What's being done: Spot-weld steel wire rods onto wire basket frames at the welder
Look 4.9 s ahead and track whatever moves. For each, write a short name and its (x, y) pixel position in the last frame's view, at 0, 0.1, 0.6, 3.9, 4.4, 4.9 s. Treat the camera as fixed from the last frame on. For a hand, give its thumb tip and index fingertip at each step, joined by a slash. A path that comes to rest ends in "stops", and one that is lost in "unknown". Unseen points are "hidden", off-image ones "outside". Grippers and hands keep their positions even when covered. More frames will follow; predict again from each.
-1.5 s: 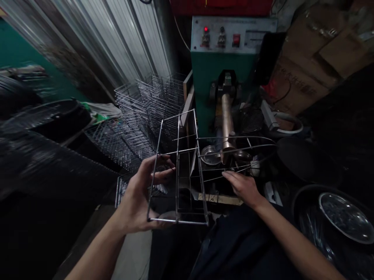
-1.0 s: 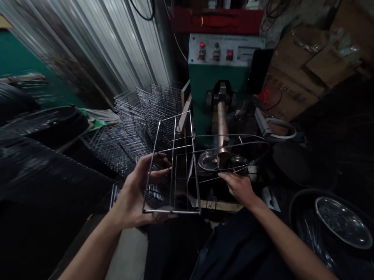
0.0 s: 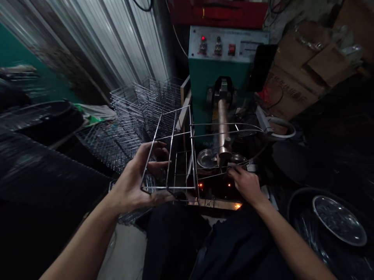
wire basket frame with arched handle: (177, 154) (177, 153) (177, 146) hidden hidden hidden
wire basket frame: hidden hidden hidden hidden (214, 217) (203, 205)
U-shaped steel wire rod: hidden hidden hidden hidden (331, 256) outside
left hand: (169, 196)/(166, 148) (169, 192)/(166, 146) (169, 174)/(165, 136) unknown
right hand: (237, 175)/(227, 171) (237, 174)/(227, 170) (234, 169)/(225, 164) (305, 234)/(310, 236) outside/(333, 273) outside

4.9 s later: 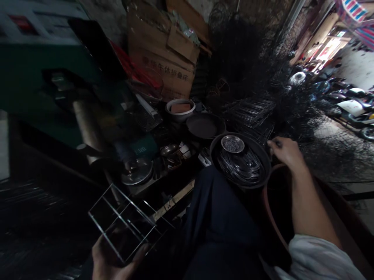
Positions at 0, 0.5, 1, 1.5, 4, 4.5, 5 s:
wire basket frame: (126, 224) (112, 214) (115, 207) (122, 199) hidden hidden (132, 196)
U-shaped steel wire rod: (269, 154) (171, 164) (149, 178) (144, 174) hidden hidden (158, 168)
U-shaped steel wire rod: hidden hidden hidden hidden hidden (241, 161) (193, 128)
left hand: (145, 239)/(114, 226) (132, 243)/(94, 223) (133, 233)/(96, 215) (135, 223)/(102, 205) unknown
right hand: (269, 143)/(270, 146) (178, 147)/(193, 151) (155, 160)/(173, 160) (151, 158)/(165, 159) (235, 174)/(237, 171) (249, 163)/(247, 164) (207, 124)/(209, 128)

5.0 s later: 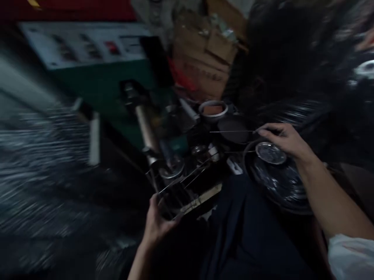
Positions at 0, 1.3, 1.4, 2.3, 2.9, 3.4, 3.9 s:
wire basket frame: (174, 194) (171, 194) (171, 194) (171, 193) (171, 193) (177, 247) (180, 245)
U-shaped steel wire rod: (196, 171) (186, 177) (185, 177) (186, 177) (186, 177) (226, 210) (210, 213)
U-shaped steel wire rod: (240, 135) (185, 169) (185, 169) (185, 168) (185, 169) (227, 204) (208, 206)
left hand: (181, 212)/(163, 193) (178, 220)/(158, 196) (178, 220)/(158, 196) unknown
right hand: (259, 132)/(258, 136) (193, 157)/(201, 159) (193, 157)/(201, 159) (194, 156)/(205, 157) (192, 155)/(203, 157) (216, 172)/(210, 166) (223, 201)/(223, 197)

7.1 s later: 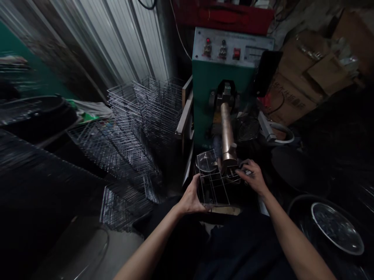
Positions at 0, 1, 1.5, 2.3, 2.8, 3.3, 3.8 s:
wire basket frame: (215, 184) (214, 222) outside outside outside outside outside
U-shaped steel wire rod: hidden (242, 199) (225, 194) (223, 195) (222, 188) (224, 183) (222, 184)
U-shaped steel wire rod: hidden (242, 190) (226, 186) (224, 187) (223, 180) (225, 175) (223, 175)
left hand: (210, 206)/(203, 175) (212, 237)/(199, 203) (180, 222)/(183, 209) (207, 184)/(205, 188) (209, 181)/(209, 184) (212, 176)/(211, 178) (211, 175)/(211, 179)
right hand: (236, 171)/(241, 175) (264, 187)/(264, 176) (243, 194)/(237, 189) (235, 188)/(238, 196) (235, 184)/(235, 189) (236, 179)/(239, 186) (236, 179)/(238, 186)

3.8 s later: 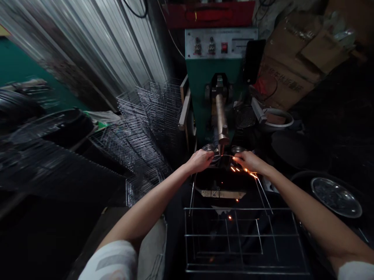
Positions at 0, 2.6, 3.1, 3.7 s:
wire basket frame: (241, 237) hidden (206, 178) (201, 175)
U-shaped steel wire rod: (222, 163) hidden (232, 173) (221, 168)
U-shaped steel wire rod: (222, 156) hidden (232, 167) (221, 162)
right hand: (234, 158)/(236, 165) (323, 184)/(326, 186) (252, 169)/(248, 169) (231, 165)/(224, 163)

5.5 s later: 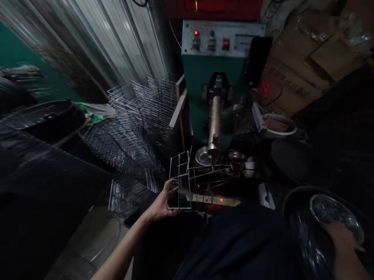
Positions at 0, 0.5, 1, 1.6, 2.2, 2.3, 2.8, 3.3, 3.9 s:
wire basket frame: (183, 181) (177, 184) (168, 175) (168, 166) (166, 163) (166, 161) (163, 155) (166, 143) (169, 144)
U-shaped steel wire rod: (212, 176) (220, 176) (226, 159) (226, 154) (225, 150) (225, 149) (223, 146) (224, 140) (224, 141)
U-shaped steel wire rod: (213, 170) (222, 169) (231, 153) (230, 147) (229, 144) (229, 143) (228, 139) (228, 133) (229, 135)
left hand: (181, 209)/(177, 180) (177, 225)/(166, 182) (162, 223)/(151, 175) (162, 212)/(153, 165) (158, 207)/(148, 161) (158, 206)/(148, 160) (159, 200)/(150, 154) (161, 178)/(156, 140) (163, 180)/(158, 140)

